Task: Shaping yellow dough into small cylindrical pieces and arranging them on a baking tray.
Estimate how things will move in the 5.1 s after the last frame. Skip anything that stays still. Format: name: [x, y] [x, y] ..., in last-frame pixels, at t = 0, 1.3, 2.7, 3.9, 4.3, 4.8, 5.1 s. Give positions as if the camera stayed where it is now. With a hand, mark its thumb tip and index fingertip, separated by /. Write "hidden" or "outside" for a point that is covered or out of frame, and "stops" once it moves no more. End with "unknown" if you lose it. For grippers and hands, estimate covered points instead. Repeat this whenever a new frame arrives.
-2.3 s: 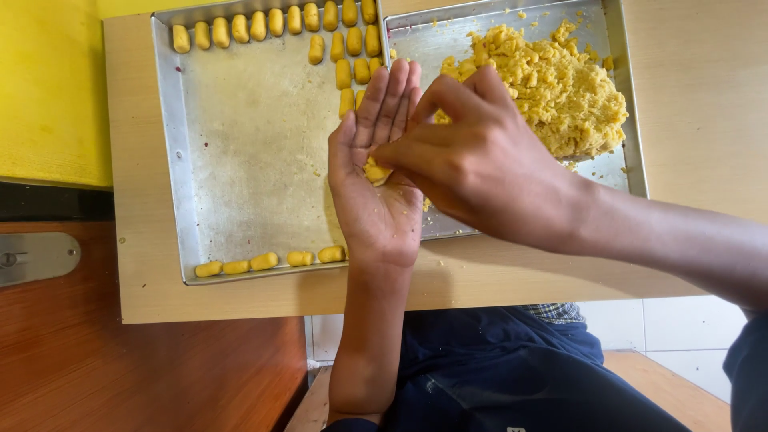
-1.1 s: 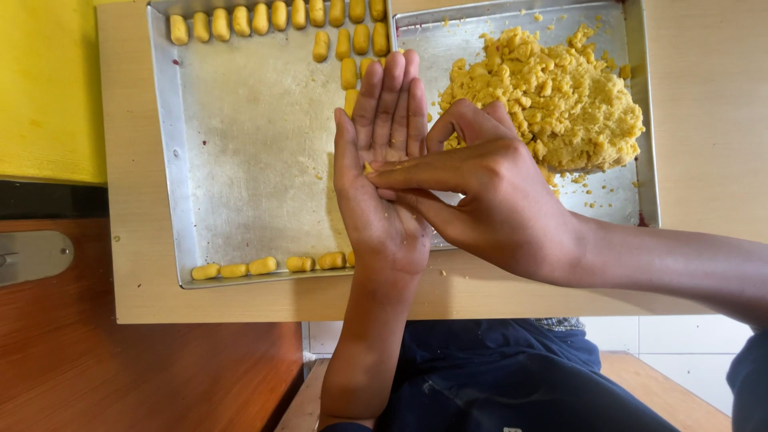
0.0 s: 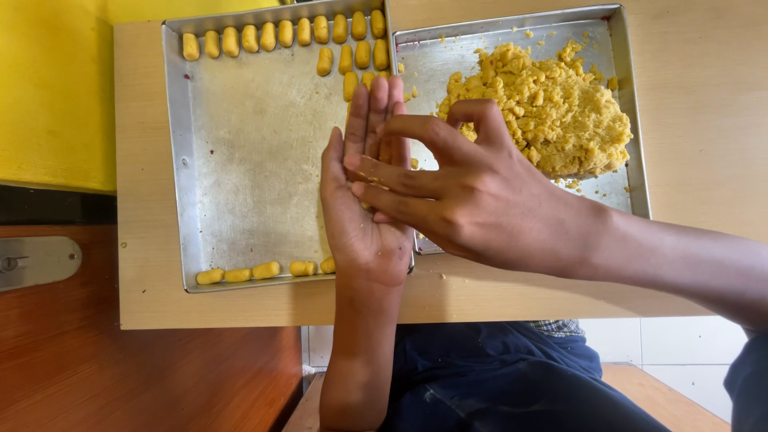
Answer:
yellow dough piece: hidden [367, 216] [411, 206] [410, 192] [407, 185] [403, 177] [407, 181]
left hand: [336, 133]/[364, 90] [296, 162]/[334, 90] [367, 127]/[439, 85] [370, 131]/[439, 85] [366, 126]/[436, 75] [373, 126]/[444, 82] [382, 127]/[451, 87]
right hand: [392, 190]/[359, 186] [378, 236]/[360, 204] [457, 346]/[392, 236] [496, 303]/[417, 189] [455, 299]/[378, 193] [476, 285]/[399, 167] [466, 289]/[394, 172]

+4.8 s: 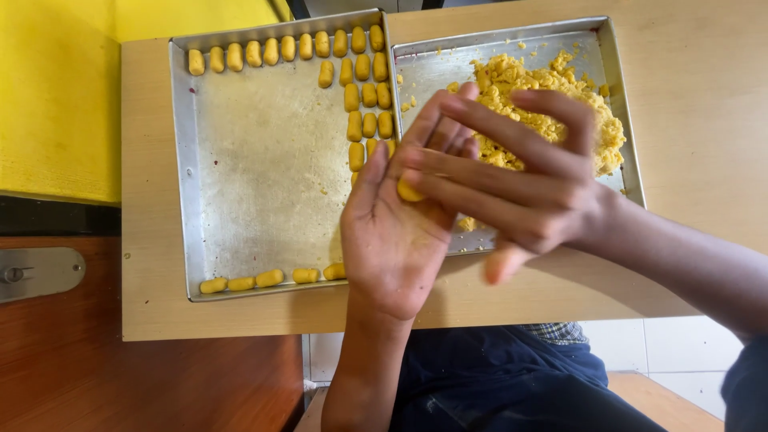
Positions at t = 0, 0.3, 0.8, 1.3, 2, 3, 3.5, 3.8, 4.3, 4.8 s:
yellow dough piece: [410, 188] [415, 192] [423, 199] [417, 201] [408, 203] [398, 192] [411, 194] [406, 194] [399, 205] hidden
left hand: [380, 140]/[447, 96] [389, 140]/[454, 100] [379, 142]/[448, 100] [398, 138]/[475, 95] [396, 142]/[462, 100] [379, 140]/[439, 92] [395, 142]/[464, 105] [389, 134]/[461, 97] [381, 131]/[440, 84] [373, 134]/[434, 87]
right hand: [488, 294]/[406, 179] [477, 297]/[401, 184] [524, 305]/[438, 202] [470, 311]/[404, 207] [468, 294]/[399, 193] [443, 289]/[397, 204] [456, 272]/[403, 186] [461, 291]/[400, 191] [462, 332]/[383, 245] [479, 295]/[407, 200]

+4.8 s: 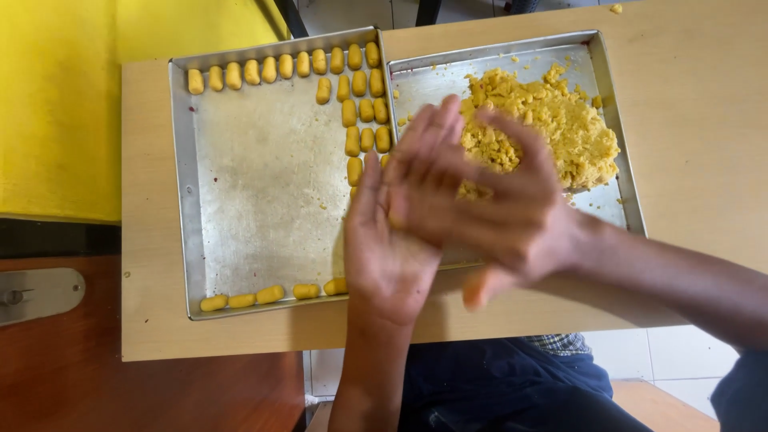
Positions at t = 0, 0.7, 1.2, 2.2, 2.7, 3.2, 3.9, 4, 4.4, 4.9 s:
yellow dough piece: hidden hidden [417, 200] [414, 199] [409, 192] [414, 183] [401, 214] [414, 227] [398, 200] [415, 229]
left hand: [368, 152]/[427, 105] [357, 152]/[431, 98] [367, 153]/[438, 103] [372, 153]/[440, 102] [374, 150]/[440, 99] [374, 150]/[436, 100] [377, 154]/[440, 103] [377, 154]/[437, 106] [374, 153]/[434, 102] [388, 156]/[453, 108]
right hand: [476, 312]/[402, 216] [485, 317]/[396, 209] [529, 298]/[407, 179] [504, 323]/[414, 182] [497, 323]/[413, 187] [499, 287]/[420, 180] [477, 339]/[407, 236] [469, 366]/[407, 263] [466, 334]/[400, 220] [440, 260]/[397, 209]

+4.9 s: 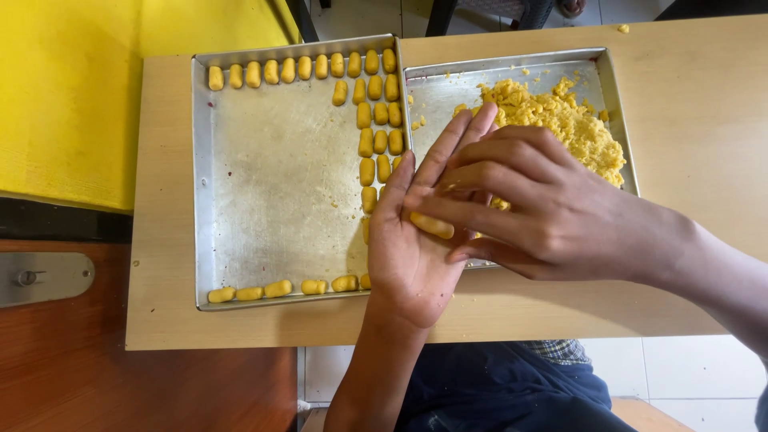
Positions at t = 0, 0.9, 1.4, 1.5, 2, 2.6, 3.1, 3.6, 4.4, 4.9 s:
yellow dough piece: [432, 224] [437, 227] [431, 223] [430, 224] [428, 227] [418, 186] [345, 105] [349, 118] stops
left hand: [410, 153]/[472, 112] [423, 151]/[478, 115] [411, 147]/[462, 129] [412, 149]/[451, 142] [407, 149]/[468, 123] [362, 174]/[417, 152] [269, 220]/[291, 165] [272, 213]/[299, 161] [279, 210]/[307, 157] [275, 208]/[300, 155]
right hand: [454, 255]/[417, 203] [450, 222]/[420, 203] [442, 234]/[413, 197] [441, 236]/[417, 198] [443, 226]/[422, 201] [421, 226]/[415, 171] [339, 124]/[351, 90] [342, 133]/[372, 98] [381, 85]/[333, 85] [385, 89]/[335, 99]

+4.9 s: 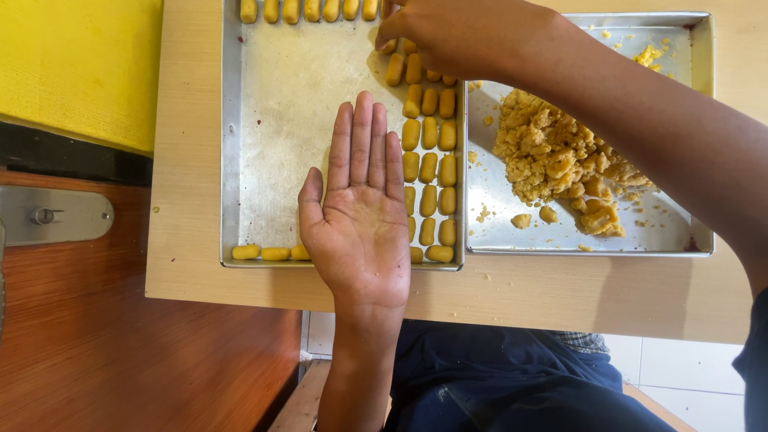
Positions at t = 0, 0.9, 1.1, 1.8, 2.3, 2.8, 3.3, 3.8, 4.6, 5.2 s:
yellow dough lump: hidden hidden hidden hidden hidden hidden hidden [530, 85] [529, 61] [463, 163]
left hand: [314, 168]/[346, 109] [313, 165]/[348, 106] [315, 165]/[349, 106] [322, 159]/[355, 99] [351, 156]/[381, 95] [355, 155]/[387, 94] [372, 149]/[408, 92] [372, 146]/[407, 89] [384, 128]/[418, 71] [437, 110]/[486, 59]
right hand: [442, 39]/[381, 47] [438, 48]/[379, 45] [434, 59]/[389, 73] [533, 27]/[450, 42] [556, 82]/[517, 86] [541, 78]/[521, 80] [527, 101]/[514, 81] [526, 102]/[514, 81] [535, 68]/[514, 48] [470, 174]/[459, 151]

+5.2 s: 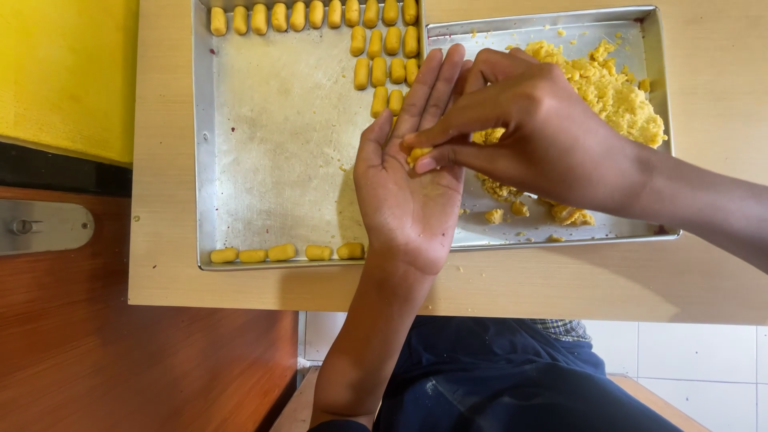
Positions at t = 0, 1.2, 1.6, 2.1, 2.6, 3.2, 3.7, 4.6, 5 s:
yellow dough lump: [419, 157] [408, 172] [412, 176] [416, 181] [421, 187] [412, 190] [401, 183] [384, 172] [386, 172]
left hand: [392, 107]/[439, 58] [362, 110]/[394, 51] [373, 108]/[411, 42] [385, 108]/[424, 53] [381, 110]/[420, 51] [377, 110]/[414, 50] [377, 107]/[426, 44] [350, 118]/[371, 63] [352, 115]/[374, 63]
right hand: [422, 167]/[409, 145] [410, 191]/[396, 139] [416, 212]/[388, 163] [425, 202]/[420, 182] [411, 205]/[413, 175] [407, 208]/[393, 178] [446, 298]/[381, 190] [470, 165]/[455, 126] [469, 128]/[505, 133]

